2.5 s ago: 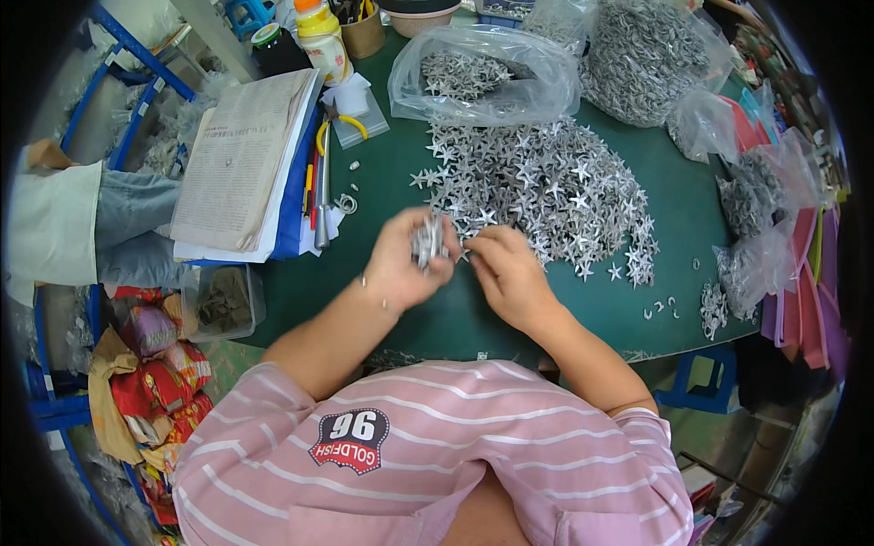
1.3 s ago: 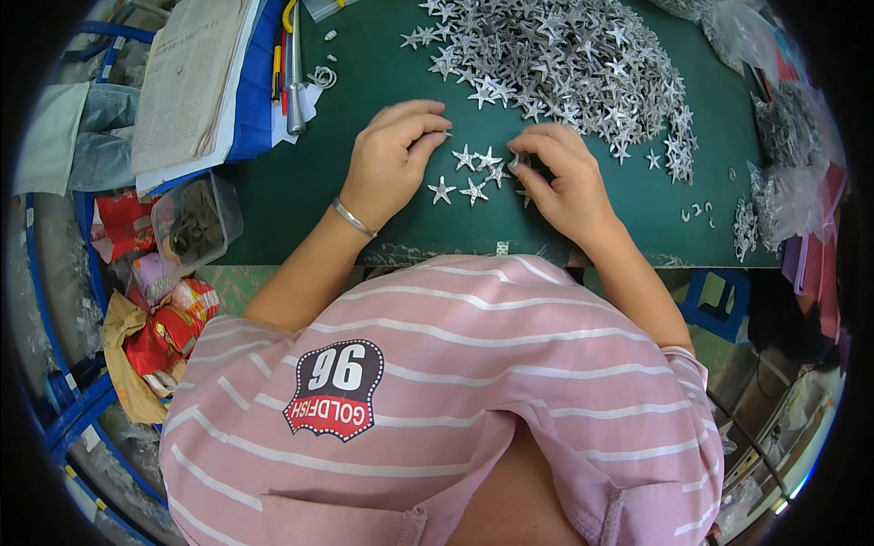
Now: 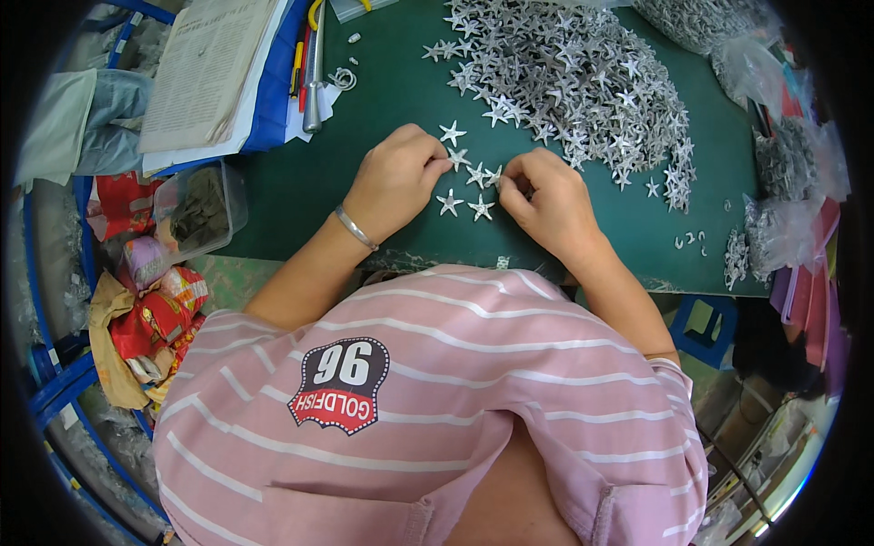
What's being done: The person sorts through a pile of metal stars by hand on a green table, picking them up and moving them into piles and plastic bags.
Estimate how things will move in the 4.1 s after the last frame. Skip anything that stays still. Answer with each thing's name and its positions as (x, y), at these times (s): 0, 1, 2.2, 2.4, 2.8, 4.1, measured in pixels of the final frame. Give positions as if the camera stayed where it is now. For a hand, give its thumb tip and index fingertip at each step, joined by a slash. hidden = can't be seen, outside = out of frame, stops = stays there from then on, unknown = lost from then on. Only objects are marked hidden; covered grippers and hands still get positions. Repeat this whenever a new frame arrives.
silver metal star: (449, 202) (449, 202) (449, 202) (449, 202) (449, 202) (459, 180)
handful of metal stars: hidden hidden hidden hidden (387, 157) (411, 179)
left hand: (442, 163)/(438, 157) (441, 137)/(444, 128) (467, 197)/(461, 168) (462, 181)/(460, 164) (416, 159)/(414, 145) (445, 181)/(441, 186)
right hand: (508, 178)/(516, 175) (521, 172)/(529, 160) (520, 151)/(517, 148) (468, 146)/(459, 130) (452, 149)/(452, 140) (490, 203)/(503, 194)

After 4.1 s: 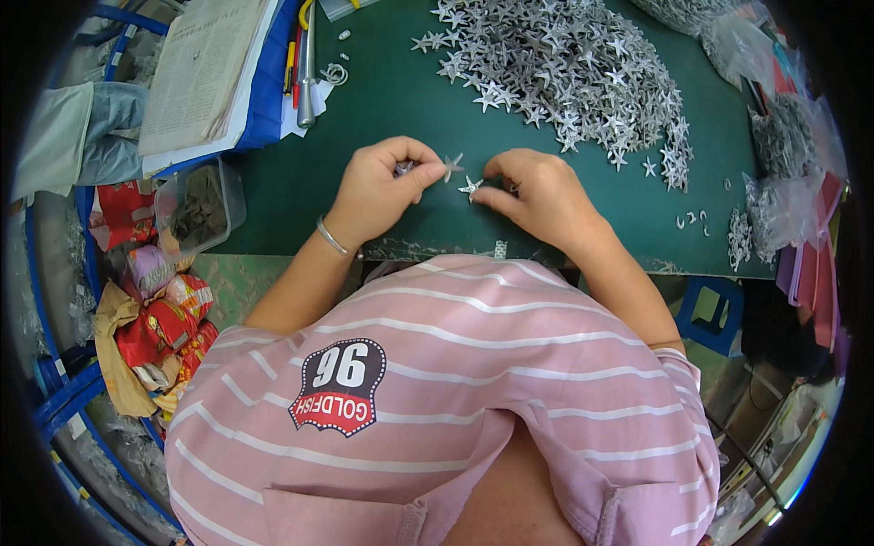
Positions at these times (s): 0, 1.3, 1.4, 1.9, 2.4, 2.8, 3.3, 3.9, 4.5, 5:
silver metal star: hidden (528, 192) (528, 192) (597, 189) (527, 163) (523, 160) hidden hidden hidden hidden
handful of metal stars: (404, 168) (418, 163) (470, 144) (475, 132) (479, 121) (472, 128) (463, 136) (454, 145) hidden hidden
left hand: (438, 168)/(435, 174) (435, 129)/(446, 136) (500, 154)/(502, 152) (519, 184)/(522, 175) (510, 133)/(505, 135) (513, 170)/(511, 158) (467, 123)/(468, 125) (447, 103)/(474, 109) (444, 86)/(446, 60) (451, 133)/(450, 123)
right hand: (485, 188)/(498, 179) (598, 138)/(590, 149) (546, 176)/(551, 179) (595, 168)/(593, 169) (539, 177)/(542, 164) (544, 158)/(541, 149) (478, 189)/(487, 164) (484, 137)/(479, 116) (471, 118)/(460, 85) (541, 166)/(538, 149)

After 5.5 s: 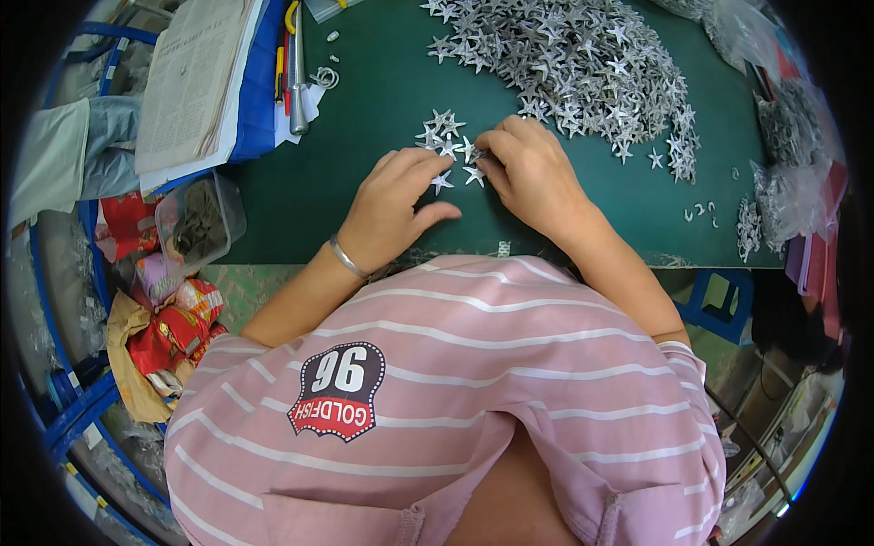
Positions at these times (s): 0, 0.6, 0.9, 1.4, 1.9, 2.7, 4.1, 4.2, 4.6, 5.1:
handful of metal stars: hidden hidden hidden hidden hidden (423, 178) (371, 139) (376, 138) hidden hidden
left hand: (443, 191)/(446, 173) (429, 187)/(426, 184) (420, 177)/(424, 161) (488, 177)/(485, 173) (473, 160)/(471, 148) (454, 193)/(456, 181) (407, 127)/(400, 128) (411, 128)/(402, 128) (420, 108)/(408, 100) (422, 116)/(411, 103)
right hand: (488, 161)/(487, 149) (531, 196)/(536, 189) (496, 202)/(503, 199) (521, 177)/(521, 172) (523, 137)/(526, 134) (525, 165)/(523, 152) (481, 142)/(477, 127) (489, 148)/(484, 134) (514, 151)/(516, 146) (473, 130)/(471, 119)

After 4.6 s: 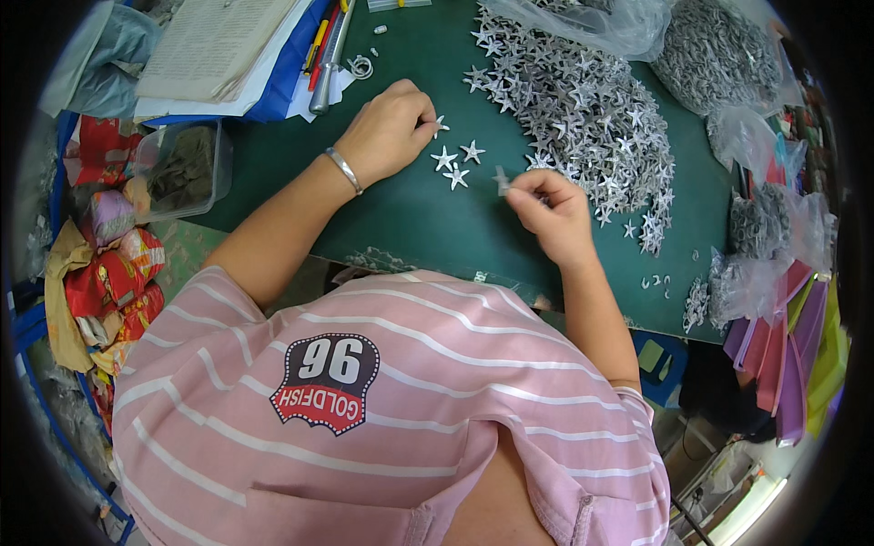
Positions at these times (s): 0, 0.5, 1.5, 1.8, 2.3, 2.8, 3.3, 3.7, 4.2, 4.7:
silver metal star: (456, 176) (456, 176) (456, 176) (456, 176) (455, 200) hidden hidden hidden hidden hidden
handful of metal stars: hidden hidden hidden hidden hidden (430, 199) outside hidden hidden hidden
left hand: (435, 127)/(427, 116) (434, 135)/(429, 119) (435, 150)/(421, 135) (439, 176)/(435, 157) (441, 210)/(449, 188) (449, 216)/(448, 201) outside (520, 171)/(545, 142) (489, 183)/(510, 164) (486, 185)/(500, 175)
right hand: (513, 193)/(515, 189) (478, 163)/(480, 153) (492, 185)/(496, 181) (509, 159)/(502, 162) (479, 193)/(489, 188) (616, 25)/(581, 24) (611, 165)/(611, 148) (542, 203)/(559, 168) (523, 227)/(526, 201) (523, 206)/(531, 191)

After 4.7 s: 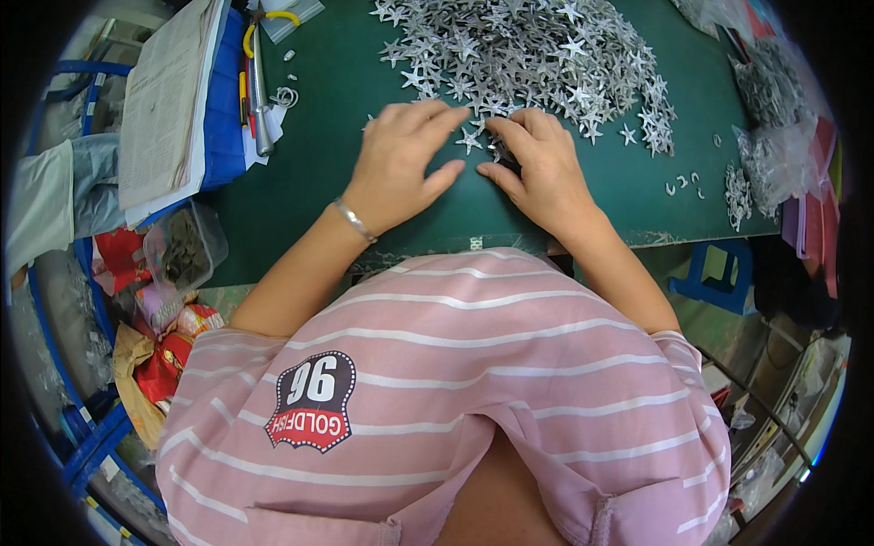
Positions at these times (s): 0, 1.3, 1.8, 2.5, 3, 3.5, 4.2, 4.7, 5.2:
left hand: (447, 149)/(454, 134) (417, 186)/(414, 157) (440, 176)/(445, 169) (456, 161)/(456, 153) (478, 161)/(482, 154) (486, 181)/(484, 168) (492, 181)/(495, 172) (489, 203)/(490, 190) (490, 196)/(491, 190)
right hand: (497, 154)/(497, 136) (663, 174)/(679, 165) (514, 189)/(502, 174) (524, 148)/(522, 140) (543, 147)/(542, 150) (522, 180)/(530, 166) (540, 177)/(544, 170) (581, 153)/(575, 152) (537, 184)/(538, 167)

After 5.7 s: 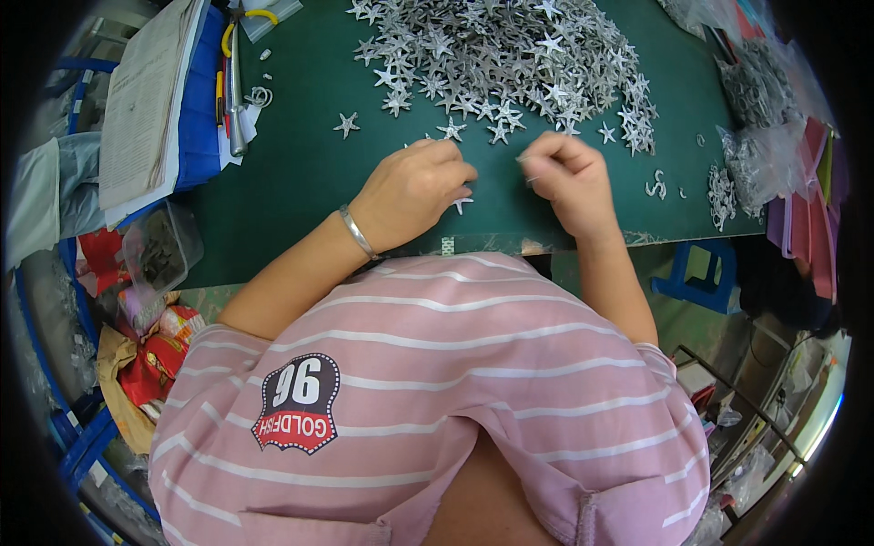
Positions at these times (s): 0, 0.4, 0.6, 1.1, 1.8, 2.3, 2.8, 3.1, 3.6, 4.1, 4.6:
left hand: (464, 192)/(468, 178) (461, 185)/(461, 178) (439, 147)/(440, 150) (459, 134)/(452, 124) (435, 133)/(442, 127) (448, 146)/(446, 140) (457, 119)/(460, 97) (459, 138)/(455, 125) (468, 151)/(477, 142) (424, 78)/(427, 83) (460, 138)/(457, 123)
right hand: (523, 164)/(524, 162) (495, 142)/(506, 133) (510, 140)/(514, 136) (521, 152)/(522, 149) (535, 134)/(533, 132) (530, 149)/(538, 143) (510, 123)/(519, 113) (523, 134)/(524, 133) (506, 156)/(514, 151) (541, 115)/(530, 115) (504, 155)/(504, 139)

